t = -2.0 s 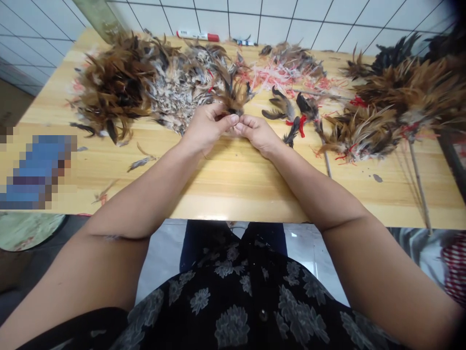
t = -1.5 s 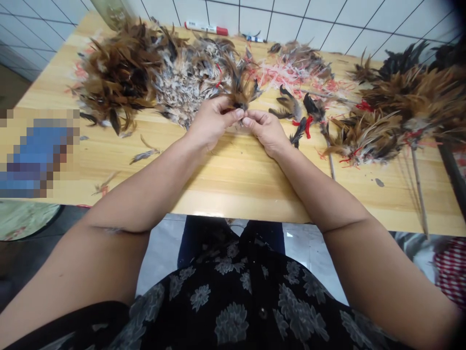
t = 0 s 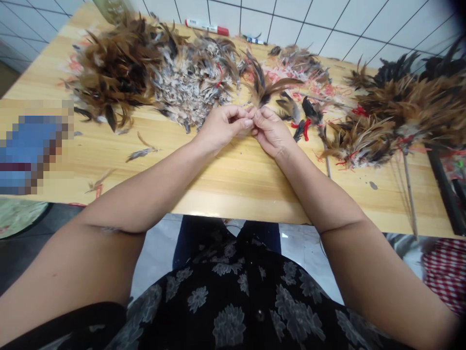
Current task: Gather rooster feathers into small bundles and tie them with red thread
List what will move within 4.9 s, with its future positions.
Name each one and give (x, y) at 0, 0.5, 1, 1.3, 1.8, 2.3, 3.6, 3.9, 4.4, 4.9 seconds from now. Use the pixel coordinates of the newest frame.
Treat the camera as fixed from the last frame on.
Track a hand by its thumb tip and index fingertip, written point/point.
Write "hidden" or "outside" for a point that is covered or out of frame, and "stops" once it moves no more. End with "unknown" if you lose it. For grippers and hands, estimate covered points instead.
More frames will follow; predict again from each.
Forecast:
small bundle of brown rooster feathers: (264, 89) (261, 90) (259, 91) (256, 91) (256, 88) (247, 97) (254, 92) stops
loose tuft of dark-tipped brown feathers: hidden (205, 121) (206, 131) (207, 133) (207, 135) hidden hidden hidden hidden hidden
left hand: (259, 123)/(247, 123) (198, 90)/(201, 86) (223, 108)/(203, 109) (214, 122)/(207, 118) (239, 118)/(225, 116) (247, 126)/(232, 119) (250, 126)/(239, 119) (248, 134)/(241, 124) unknown
right hand: (238, 105)/(250, 118) (238, 108)/(252, 118) (242, 111)/(252, 118) (244, 111)/(249, 121) (241, 106)/(247, 120) (226, 108)/(244, 124) (230, 105)/(250, 121) (235, 106)/(251, 121) (236, 105)/(251, 118) (232, 103)/(249, 121)

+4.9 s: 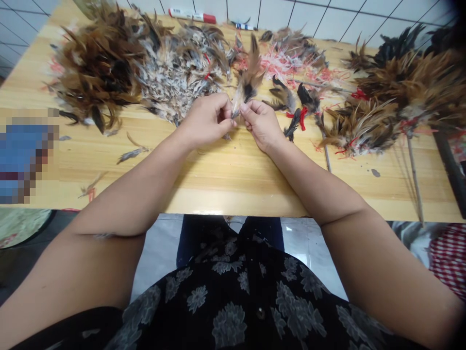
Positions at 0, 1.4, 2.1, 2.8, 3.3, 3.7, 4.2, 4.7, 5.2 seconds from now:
small bundle of brown rooster feathers: (248, 82) (248, 85) (244, 86) (244, 86) (254, 83) (252, 83) (243, 86) (237, 89) (233, 88)
right hand: (222, 95)/(242, 114) (228, 102)/(240, 119) (219, 102)/(241, 117) (222, 109)/(240, 118) (230, 100)/(246, 110) (224, 93)/(243, 112) (218, 101)/(242, 120) (214, 110)/(239, 124) (215, 114)/(234, 126)

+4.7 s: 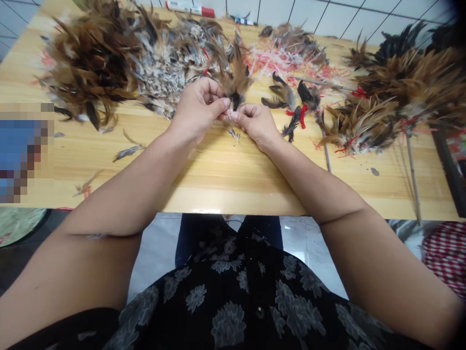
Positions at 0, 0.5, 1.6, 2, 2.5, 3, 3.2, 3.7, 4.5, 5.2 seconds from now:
small bundle of brown rooster feathers: (237, 86) (232, 84) (230, 90) (251, 76) (251, 78) (243, 81) (243, 82) (238, 93) (233, 91) (212, 84)
left hand: (241, 99)/(218, 98) (244, 110)/(222, 106) (247, 110)/(225, 113) (238, 114)/(229, 111) (231, 133)/(226, 130) (225, 113)/(222, 111) (224, 115)/(222, 114) (227, 110)/(227, 102) (233, 115)/(230, 118) (231, 94)/(215, 106)
right hand: (213, 107)/(238, 121) (213, 111)/(233, 123) (210, 116)/(232, 123) (230, 94)/(242, 109) (223, 93)/(242, 112) (223, 95)/(238, 117) (224, 99)/(239, 117) (223, 114)/(236, 123) (224, 120)/(231, 127) (213, 114)/(230, 122)

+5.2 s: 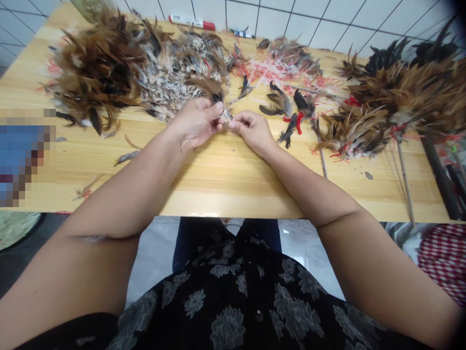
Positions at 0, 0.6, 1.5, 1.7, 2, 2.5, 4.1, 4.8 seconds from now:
left hand: (231, 101)/(215, 112) (237, 105)/(222, 115) (236, 105)/(221, 113) (237, 107)/(223, 114) (236, 105)/(221, 111) (238, 104)/(221, 105) (236, 100)/(220, 105) (238, 103)/(216, 109)

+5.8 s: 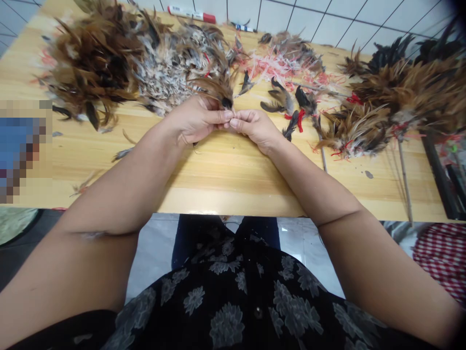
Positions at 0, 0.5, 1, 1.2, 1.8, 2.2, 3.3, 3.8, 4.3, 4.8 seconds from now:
small bundle of brown rooster feathers: (221, 92) (222, 94) (239, 85) (247, 82) (269, 81) (258, 78) (246, 95) (244, 96) (256, 88) (243, 96)
loose tuft of dark-tipped brown feathers: hidden hidden (197, 137) (206, 118) (207, 130) hidden hidden hidden hidden hidden
left hand: (243, 111)/(225, 113) (240, 113)/(226, 114) (236, 102)/(225, 101) (218, 80)/(210, 84) (216, 97)/(219, 98) (221, 110)/(224, 111) (232, 115)/(235, 118) (234, 114)/(234, 118) (231, 100)/(229, 105) (239, 121)/(234, 118)
right hand: (210, 121)/(225, 125) (208, 118)/(225, 128) (226, 105)/(239, 121) (239, 107)/(245, 116) (262, 108)/(261, 111) (246, 102)/(254, 115) (239, 110)/(241, 123) (231, 121)/(240, 131) (240, 106)/(250, 122) (231, 118)/(241, 131)

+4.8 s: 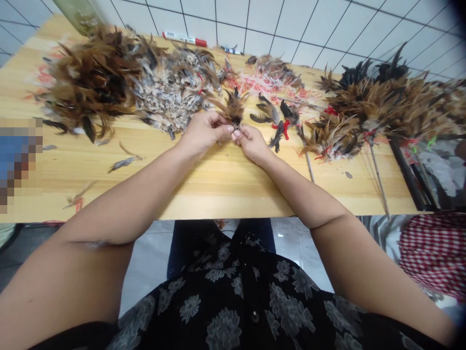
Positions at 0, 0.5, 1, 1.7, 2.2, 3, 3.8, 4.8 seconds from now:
small bundle of brown rooster feathers: (234, 109) (233, 109) (235, 107) (240, 103) (241, 103) (232, 110) (234, 109) (221, 100)
loose tuft of dark-tipped brown feathers: hidden hidden (194, 127) (196, 137) hidden hidden hidden hidden
left hand: (231, 131)/(226, 128) (231, 132)/(226, 126) (207, 97)/(200, 96) (200, 138)/(191, 124) unknown
right hand: (223, 128)/(233, 140) (222, 129)/(232, 140) (226, 123)/(235, 140) (228, 114)/(238, 133) (226, 114)/(238, 132) (218, 121)/(227, 135) (222, 125)/(231, 137) (224, 120)/(228, 128)

